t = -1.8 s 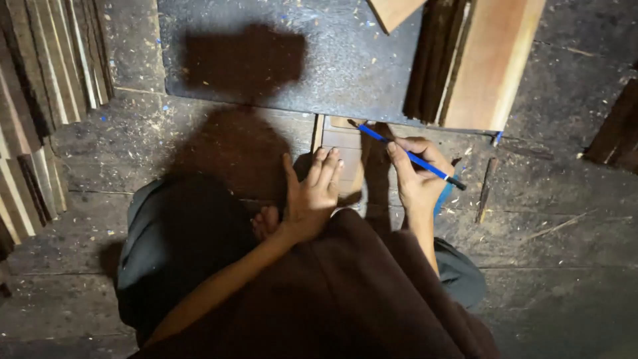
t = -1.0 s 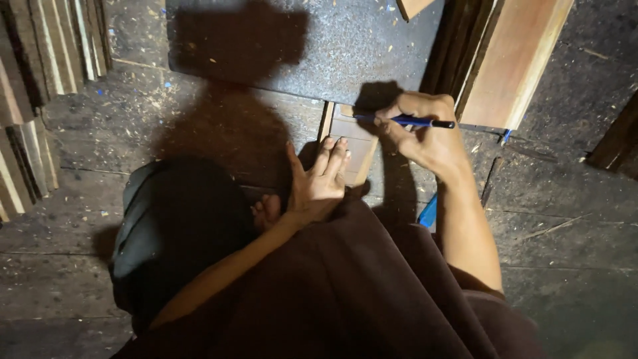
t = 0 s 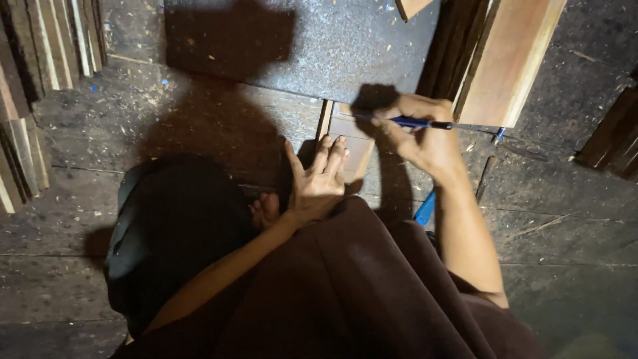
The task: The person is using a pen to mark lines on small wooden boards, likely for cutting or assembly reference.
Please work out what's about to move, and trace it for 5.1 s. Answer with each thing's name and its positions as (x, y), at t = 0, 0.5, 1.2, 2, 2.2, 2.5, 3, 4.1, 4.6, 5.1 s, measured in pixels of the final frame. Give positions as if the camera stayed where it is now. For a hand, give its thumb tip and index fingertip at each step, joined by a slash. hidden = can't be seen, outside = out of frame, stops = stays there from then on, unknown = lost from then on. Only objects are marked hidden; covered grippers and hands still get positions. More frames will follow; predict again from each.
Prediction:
blue pencil with black end: (404, 122) (419, 164) (369, 221) (366, 238) (368, 234) (354, 222) (370, 223) (372, 169) (416, 214) (442, 268)
light brown wooden board with knot: (363, 151) (363, 151) (363, 151) (363, 151) (363, 151) (363, 151) (363, 151) (353, 136) (402, 171) (427, 228)
left hand: (350, 153)/(345, 144) (347, 156)/(345, 142) (346, 147)/(359, 130) (351, 146)/(358, 134) (347, 148)/(354, 135) (355, 143)/(355, 134) (349, 141)/(351, 131) (322, 143)/(319, 116) (355, 175)/(362, 132) (361, 228)/(363, 175)
right hand: (380, 123)/(385, 123) (399, 147)/(403, 148) (360, 208)/(364, 209) (351, 218)/(352, 216) (358, 221)/(359, 223) (351, 212)/(352, 210) (369, 214)/(373, 214) (361, 172)/(369, 161) (391, 198)/(398, 190) (419, 245)/(425, 235)

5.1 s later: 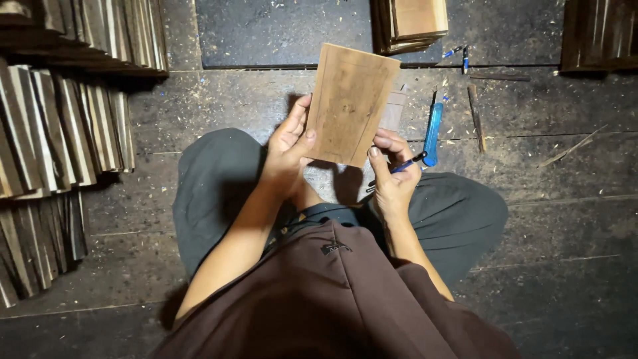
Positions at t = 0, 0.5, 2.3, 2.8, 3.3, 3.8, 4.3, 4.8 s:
blue pencil with black end: (401, 167) (374, 155) (369, 144) (382, 150) (436, 7) (430, 33) (332, 171) (381, 120)
light brown wooden board with knot: (349, 105) (272, 137) outside hidden hidden hidden hidden hidden
reddish wooden board with pale edge: (419, 14) (419, 14) (419, 14) (419, 14) (419, 14) outside (310, 85) (304, 74)
left hand: (313, 130)/(309, 95) (228, 155)/(229, 129) outside unknown
right hand: (371, 146)/(377, 140) (362, 163)/(365, 157) (358, 154)/(357, 150) (369, 159)/(370, 153) (387, 36)/(433, 4) (397, 50)/(413, 44) (365, 135)/(339, 137) (358, 119)/(354, 118)

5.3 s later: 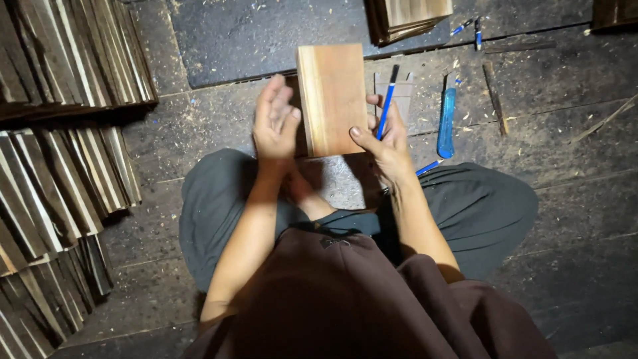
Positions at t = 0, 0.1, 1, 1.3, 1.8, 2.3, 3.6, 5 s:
blue pencil with black end: (385, 110) (383, 109) (333, 123) (379, 107) (393, 115) (334, 119) (332, 128) (406, 125)
thin grey-brown notched template: (397, 100) (397, 100) (397, 100) (397, 100) (370, 116) (313, 111) stops
reddish wooden board with pale edge: (332, 100) (333, 98) (313, 110) (309, 108) (314, 113) (296, 113) (295, 114) (306, 106)
left hand: (296, 112)/(286, 84) (291, 109)/(285, 83) (314, 139)/(294, 108) (314, 152)/(292, 102) (315, 139)/(291, 102) (306, 131)/(294, 107) (320, 145)/(294, 104) (305, 127)/(299, 100)
right hand: (354, 132)/(372, 101) (354, 132)/(373, 99) (325, 150)/(334, 120) (352, 131)/(372, 111) (356, 144)/(385, 121) (313, 145)/(334, 121) (320, 147)/(330, 125) (396, 115)/(378, 119)

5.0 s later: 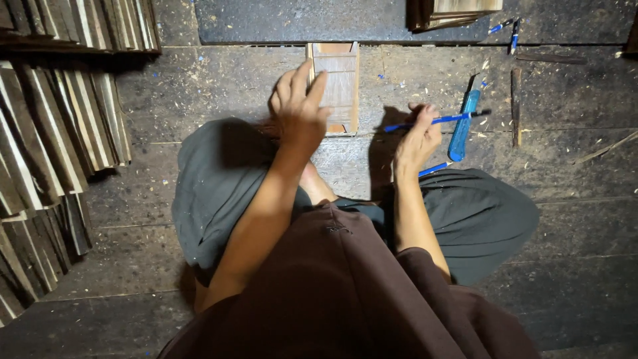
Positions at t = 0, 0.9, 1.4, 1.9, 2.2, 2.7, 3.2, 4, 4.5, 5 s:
blue pencil with black end: (437, 121) (387, 91) (383, 85) (374, 110) (373, 111) (378, 114) (412, 110) (399, 95) (394, 61) (393, 87)
left hand: (327, 104)/(326, 72) (340, 129)/(339, 83) (339, 121)/(339, 80) (335, 100)/(313, 65) (340, 102)/(320, 66) (339, 107)/(324, 68) (343, 121)/(341, 79) (344, 119)/(340, 72) stops
right hand: (430, 109)/(406, 108) (376, 73)/(377, 70) (374, 69)/(372, 63) (367, 108)/(366, 105) (365, 109)/(361, 99) (371, 105)/(368, 97) (409, 89)/(396, 96) (388, 82)/(389, 79) (379, 52)/(379, 53) (377, 75)/(377, 86)

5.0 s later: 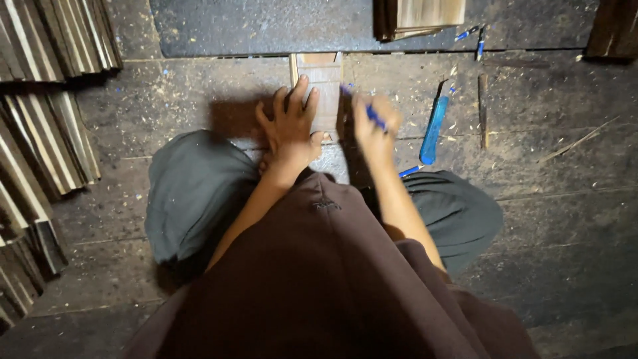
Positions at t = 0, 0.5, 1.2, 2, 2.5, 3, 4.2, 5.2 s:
blue pencil with black end: (371, 112) (365, 160) (369, 177) (376, 118) (374, 171) (333, 185) (351, 145) (342, 142)
left hand: (320, 137)/(317, 94) (320, 136)/(317, 93) (323, 139)/(323, 96) (324, 141)/(322, 98) (320, 140)/(319, 98) (307, 81)/(313, 66) (291, 64)/(296, 38) (309, 100)/(311, 64)
right hand: (355, 100)/(356, 110) (354, 148)/(352, 150) (356, 168)/(358, 170) (364, 103)/(361, 107) (354, 160)/(354, 168) (325, 178)/(322, 168) (336, 157)/(352, 135) (338, 149)/(346, 130)

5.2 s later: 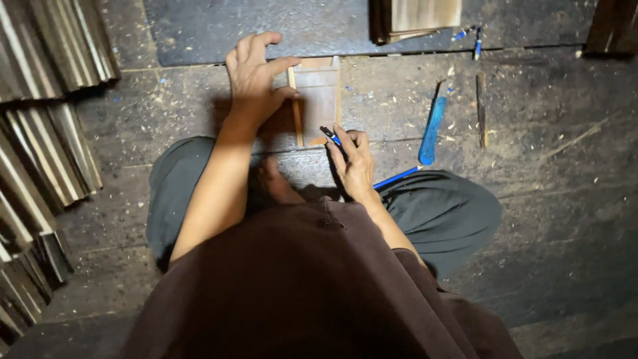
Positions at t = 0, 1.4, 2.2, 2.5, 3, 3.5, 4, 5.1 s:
blue pencil with black end: (334, 140) (333, 140) (349, 145) (370, 153) (299, 119) (294, 105) (294, 107) (311, 171)
left hand: (298, 98)/(298, 62) (296, 95)/(296, 62) (309, 88)/(293, 45) (314, 85)/(307, 8) (309, 83)/outside (308, 76)/outside (309, 73)/outside unknown
right hand: (330, 146)/(337, 127) (330, 146)/(336, 126) (340, 144)/(350, 124) (359, 147)/(355, 138) (291, 117)/(290, 107) (290, 108)/(291, 98) (292, 103)/(289, 94) (305, 172)/(307, 167)

